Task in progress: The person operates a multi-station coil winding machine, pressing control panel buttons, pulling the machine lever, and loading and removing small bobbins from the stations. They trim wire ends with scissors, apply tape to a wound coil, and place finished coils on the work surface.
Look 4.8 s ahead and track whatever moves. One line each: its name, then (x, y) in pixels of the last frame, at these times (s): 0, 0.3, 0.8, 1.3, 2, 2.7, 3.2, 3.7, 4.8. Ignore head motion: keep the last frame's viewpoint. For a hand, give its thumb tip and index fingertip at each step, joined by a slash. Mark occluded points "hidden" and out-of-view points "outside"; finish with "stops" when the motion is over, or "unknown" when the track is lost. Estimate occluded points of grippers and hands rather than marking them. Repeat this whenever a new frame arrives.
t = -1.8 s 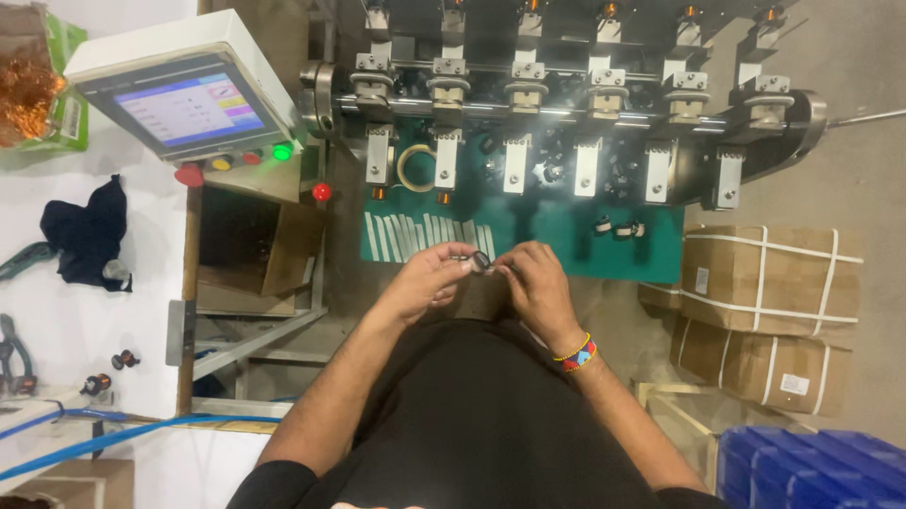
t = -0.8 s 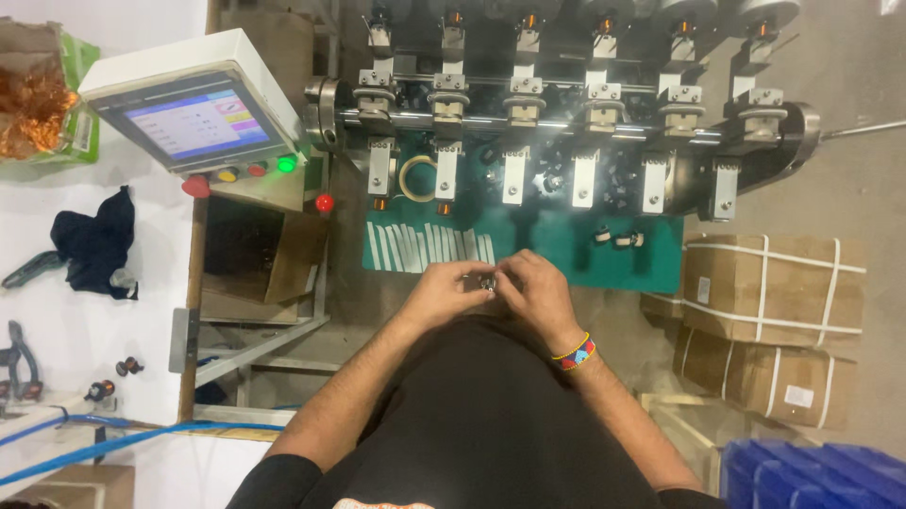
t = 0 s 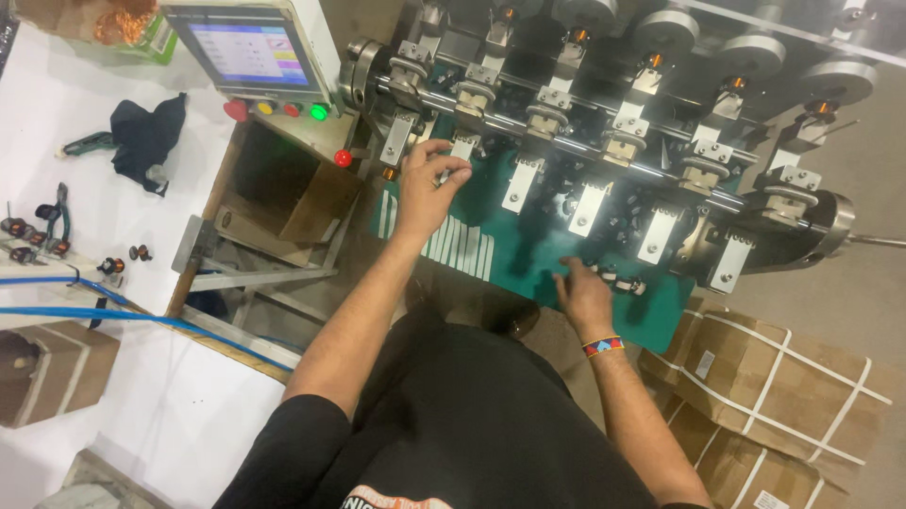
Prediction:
small copper-wound coil: (545, 274) (570, 272) (570, 272) (570, 272) (565, 280) (596, 272) stops
small copper-wound coil: (443, 178) (458, 199) (442, 261) (456, 271) (469, 257) (437, 253) (439, 248) (450, 267) (576, 253)
white tape strip: hidden (489, 256) (489, 256) (489, 256) (467, 264) (443, 272) (440, 266) (451, 268) hidden
left hand: (464, 174)/(456, 157) (419, 202)/(420, 199) (418, 265)/(432, 240) (443, 274)/(465, 257) (465, 266)/(467, 245) (436, 264)/(438, 235) (431, 257)/(445, 237) (441, 276)/(460, 257) (399, 191)/(406, 193)
right hand: (559, 278)/(567, 264) (501, 273)/(503, 260) (462, 253)/(445, 282) (465, 277)/(464, 280) (544, 288)/(551, 276) (467, 271)/(468, 265) (439, 289)/(439, 292) (478, 267)/(487, 254) (488, 253)/(492, 241)

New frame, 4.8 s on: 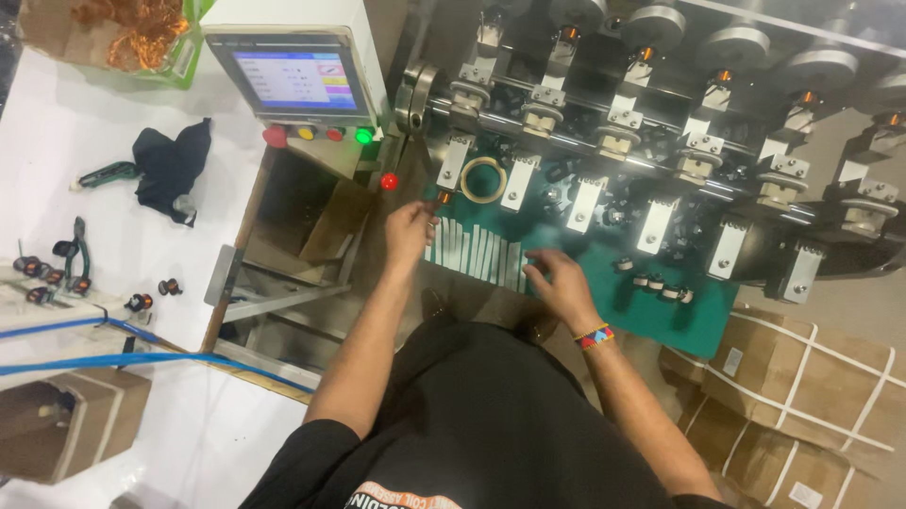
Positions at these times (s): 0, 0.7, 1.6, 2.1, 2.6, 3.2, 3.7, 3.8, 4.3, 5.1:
small copper-wound coil: (443, 198) (429, 278) (552, 254) (552, 287) (513, 252) (421, 214) (439, 241) (444, 236) (522, 274) (552, 276)
left hand: (434, 209)/(440, 209) (425, 292)/(448, 266) (542, 271)/(543, 239) (539, 304)/(541, 276) (501, 267)/(502, 238) (421, 234)/(424, 206) (440, 255)/(446, 225) (446, 251)/(447, 221) (507, 277)/(508, 253) (539, 288)/(532, 259)
right hand: (531, 268)/(533, 254) (462, 269)/(453, 298) (556, 293)/(549, 299) (567, 300)/(566, 307) (530, 279)/(536, 242) (490, 313)/(491, 311) (458, 262)/(457, 238) (465, 270)/(464, 263) (529, 289)/(531, 256) (562, 288)/(569, 281)

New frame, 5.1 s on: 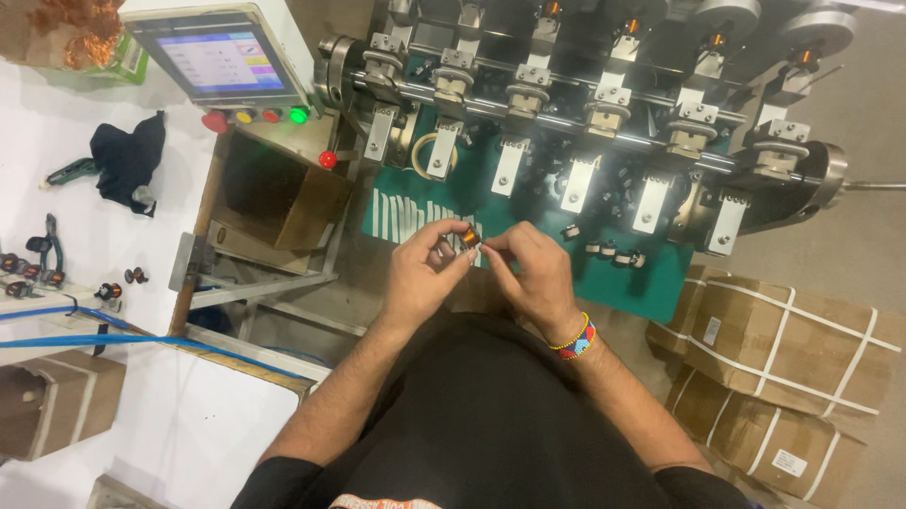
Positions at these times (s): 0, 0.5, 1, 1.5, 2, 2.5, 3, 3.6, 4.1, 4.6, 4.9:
small copper-wound coil: (469, 238) (423, 212) (375, 229) (412, 234) (485, 253) (478, 253) (410, 248) (547, 280) (587, 252) (587, 252) hidden
bunch of white-taped coils: (623, 257) (623, 257) (623, 257) (623, 257) (623, 257) (623, 257) (623, 257) (623, 257) (623, 257) (620, 261) (592, 249)
white tape strip: hidden (475, 240) (475, 240) (428, 274) (499, 275) (493, 271) hidden hidden hidden hidden hidden
left hand: (470, 254)/(462, 225) (425, 234)/(424, 207) (394, 248)/(394, 226) (428, 254)/(431, 223) (486, 266)/(494, 241) (472, 259)/(488, 255) (434, 274)/(439, 228) (429, 220)/(419, 195) (451, 232)/(455, 230) (548, 247)/(546, 228) (548, 237)/(544, 213)
right hand: (484, 251)/(491, 243) (440, 273)/(444, 276) (500, 242)/(507, 227) (437, 290)/(436, 271) (502, 279)/(509, 264) (501, 255)/(502, 247) (448, 252)/(453, 248) (551, 287)/(561, 270) (565, 311)/(577, 293) (576, 266)/(607, 240) (552, 257)/(566, 232)

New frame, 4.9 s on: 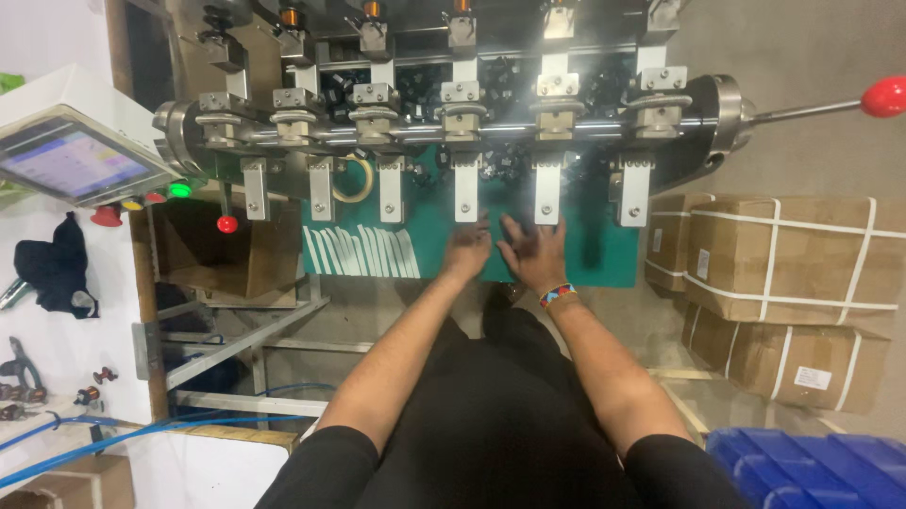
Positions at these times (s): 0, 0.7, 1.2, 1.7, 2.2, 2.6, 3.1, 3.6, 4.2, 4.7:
bunch of white-taped coils: (529, 230) (549, 223) (543, 231) (535, 229) (473, 252) (474, 226) (310, 407) outside outside hidden
handful of empty black bobbins: hidden hidden hidden (443, 286) (444, 366) (394, 394) (316, 487) outside (378, 364) (472, 289)
left hand: (493, 223)/(484, 198) (466, 187)/(439, 155) (450, 173)/(443, 162) (426, 261)/(445, 262) (434, 340)/(455, 344) (372, 376)/(395, 370) (290, 504)/(291, 470) outside (383, 339)/(397, 342) (485, 291)/(483, 251)
right hand: (500, 243)/(506, 215) (540, 257)/(539, 223) (544, 250)/(543, 228) (544, 223)/(550, 204) (493, 249)/(493, 229) (488, 223)/(488, 204) (354, 379)/(340, 365) outside/(205, 504) (391, 371)/(384, 345) (626, 229)/(617, 223)

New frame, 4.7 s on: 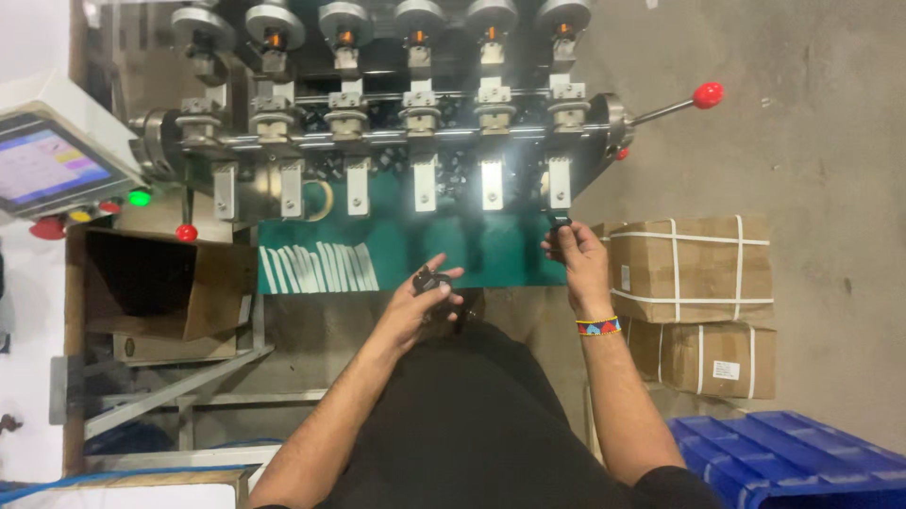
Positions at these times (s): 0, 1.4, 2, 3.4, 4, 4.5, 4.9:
handful of empty black bobbins: (432, 291) (425, 273) (395, 298) (346, 301) (323, 284) (306, 297) hidden
empty black bobbin: hidden hidden (439, 243) (429, 227) stops
empty black bobbin: hidden hidden hidden hidden (298, 262) (300, 232) (299, 232)
left hand: (444, 289)/(440, 257) (438, 273)/(440, 256) (402, 281)/(395, 268) (341, 285)/(352, 281) (323, 258)/(340, 257) (313, 304)/(316, 278) (281, 278)/(269, 260)
right hand: (561, 231)/(553, 229) (495, 234)/(485, 235) (453, 252)/(452, 244) (402, 248)/(402, 242) (343, 276)/(348, 264) (350, 242)/(354, 244) (303, 268)/(299, 274)

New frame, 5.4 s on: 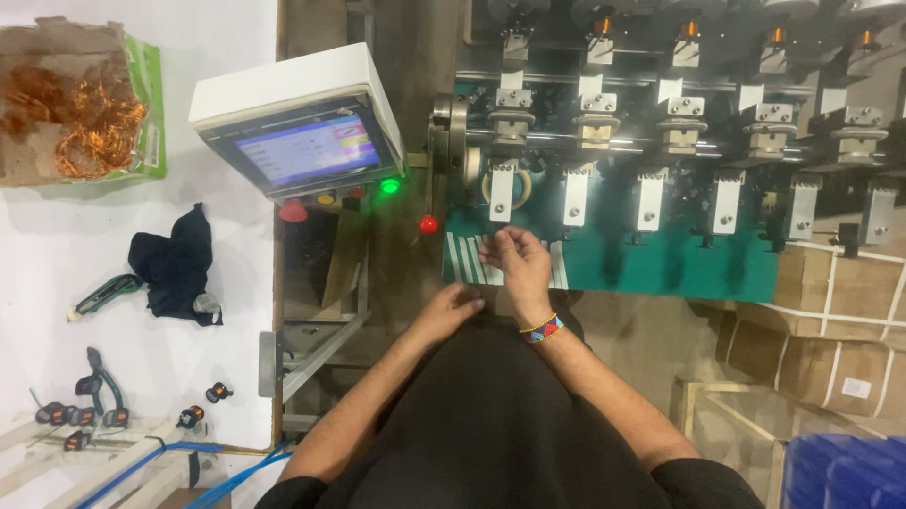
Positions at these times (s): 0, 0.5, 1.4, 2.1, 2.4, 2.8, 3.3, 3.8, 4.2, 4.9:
roll of masking tape: (507, 185) (515, 190) (705, 371) (629, 363) (649, 365) (679, 351) (676, 341) (663, 339) (653, 323) (651, 333)
left hand: (480, 302)/(477, 295) (457, 311)/(454, 303) (509, 154)/(484, 135) (525, 123)/(498, 98) (582, 163)/(554, 128) (571, 221)/(545, 185) (629, 245)/(617, 210) (640, 322)/(631, 308) (657, 263)/(650, 254) (626, 289)/(619, 280)
right hand: (501, 237)/(497, 232) (526, 201)/(514, 183) (699, 394)/(703, 380) (629, 389)/(631, 372) (647, 389)/(649, 375) (671, 374)/(673, 361) (667, 360)/(669, 348) (657, 348)/(659, 338) (652, 305)/(632, 321) (646, 325)/(625, 332)

